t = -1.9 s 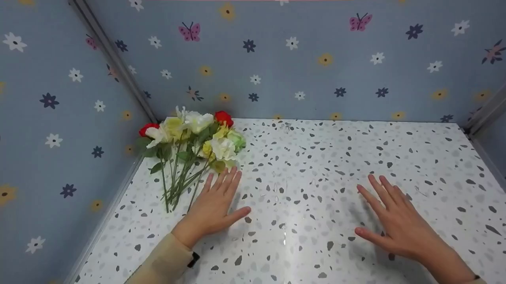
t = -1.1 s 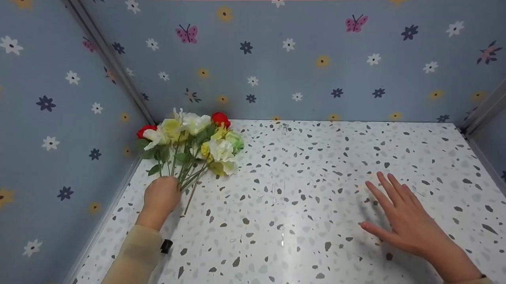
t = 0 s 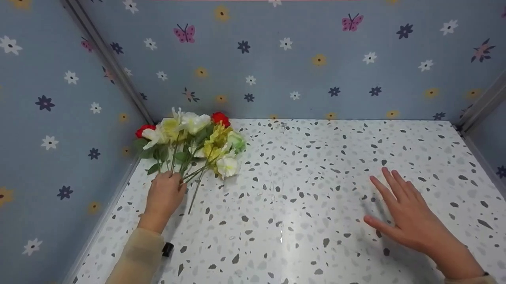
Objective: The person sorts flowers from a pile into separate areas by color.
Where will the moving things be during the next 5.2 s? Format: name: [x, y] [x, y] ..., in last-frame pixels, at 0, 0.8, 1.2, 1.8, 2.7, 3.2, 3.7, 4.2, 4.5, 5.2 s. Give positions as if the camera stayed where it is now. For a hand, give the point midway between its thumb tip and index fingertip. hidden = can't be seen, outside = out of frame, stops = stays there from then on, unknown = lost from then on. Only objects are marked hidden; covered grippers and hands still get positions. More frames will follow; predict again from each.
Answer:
white iris flower: [226, 166] [231, 169] [228, 123] [291, 120] [318, 117] [420, 123] [458, 145] [454, 144] stops
left hand: [177, 179] [184, 176] [220, 160] [293, 163] [282, 164] [212, 166] [177, 177] [182, 183] stops
right hand: [362, 194] [358, 191] [337, 177] [295, 184] [323, 178] [421, 178] [462, 192] stops

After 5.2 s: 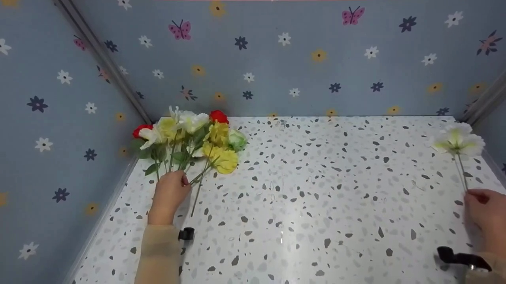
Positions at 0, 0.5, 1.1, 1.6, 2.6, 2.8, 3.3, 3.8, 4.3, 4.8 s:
pale green rose: [236, 140] [234, 138] [218, 94] [254, 89] [324, 119] [337, 119] [318, 113] [328, 103] [384, 107] [377, 130]
left hand: [182, 182] [181, 183] [198, 164] [254, 172] [305, 210] [307, 214] [304, 211] [281, 192] [194, 168] [183, 179]
right hand: [467, 192] [467, 191] [471, 184] [363, 162] [305, 183] [310, 180] [305, 184] [324, 172] [378, 163] [387, 173]

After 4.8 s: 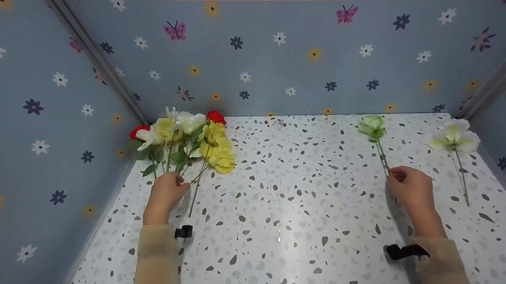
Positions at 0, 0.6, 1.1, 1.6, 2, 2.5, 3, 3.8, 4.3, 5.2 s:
yellow iris flower: [221, 159] [221, 159] [221, 159] [222, 158] [224, 153] [218, 140] [233, 110] [316, 140] [317, 141] [320, 135]
left hand: [181, 180] [180, 184] [180, 189] [179, 191] [185, 187] [192, 180] [221, 166] [297, 202] [300, 209] [300, 210]
right hand: [383, 171] [391, 175] [386, 177] [381, 178] [381, 178] [380, 178] [374, 168] [299, 187] [300, 188] [303, 185]

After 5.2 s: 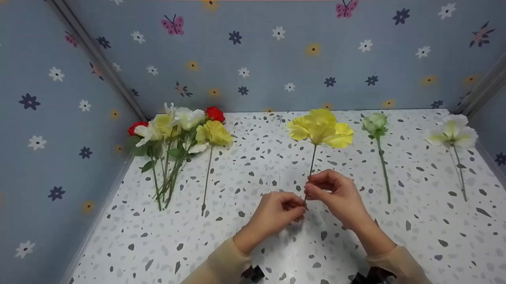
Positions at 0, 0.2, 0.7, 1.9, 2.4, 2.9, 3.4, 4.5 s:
yellow iris flower: [213, 134] [213, 134] [213, 134] [213, 134] [213, 134] [213, 134] [211, 130] [302, 105]
left hand: [299, 205] [295, 198] [254, 172] [198, 178] [196, 186] [195, 185] [193, 181] [277, 184]
right hand: [302, 180] [306, 175] [314, 159] [309, 160] [312, 159] [317, 158] [326, 161] [295, 171]

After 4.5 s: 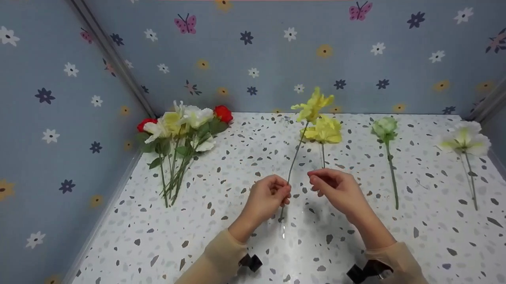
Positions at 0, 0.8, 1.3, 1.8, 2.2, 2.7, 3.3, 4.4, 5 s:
yellow iris flower: [313, 106] [336, 121] [347, 117] [340, 114] [323, 105] [329, 92] [326, 114] stops
left hand: [284, 185] [298, 199] [303, 206] [302, 207] [299, 205] [245, 170] [195, 161] [168, 170] [176, 171]
right hand: [303, 173] [301, 176] [308, 171] [308, 172] [308, 168] [326, 144] [323, 145] [319, 154] [319, 155]

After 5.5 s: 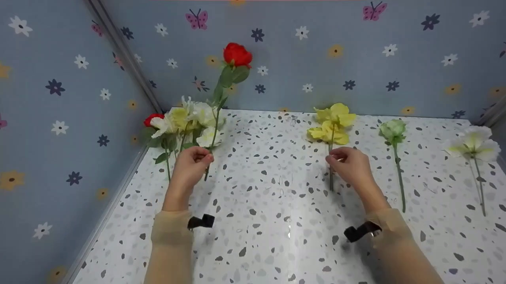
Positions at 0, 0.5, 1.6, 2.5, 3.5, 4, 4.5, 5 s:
red rose with leaves: [237, 57] [304, 56] [336, 77] [335, 78] [288, 106] [279, 111] [276, 113] [274, 113]
left hand: [207, 152] [276, 169] [304, 198] [301, 195] [209, 154] [189, 156] [183, 160] [177, 169]
right hand: [322, 152] [306, 162] [309, 165] [305, 166] [279, 165] [269, 167] [271, 170] [270, 173]

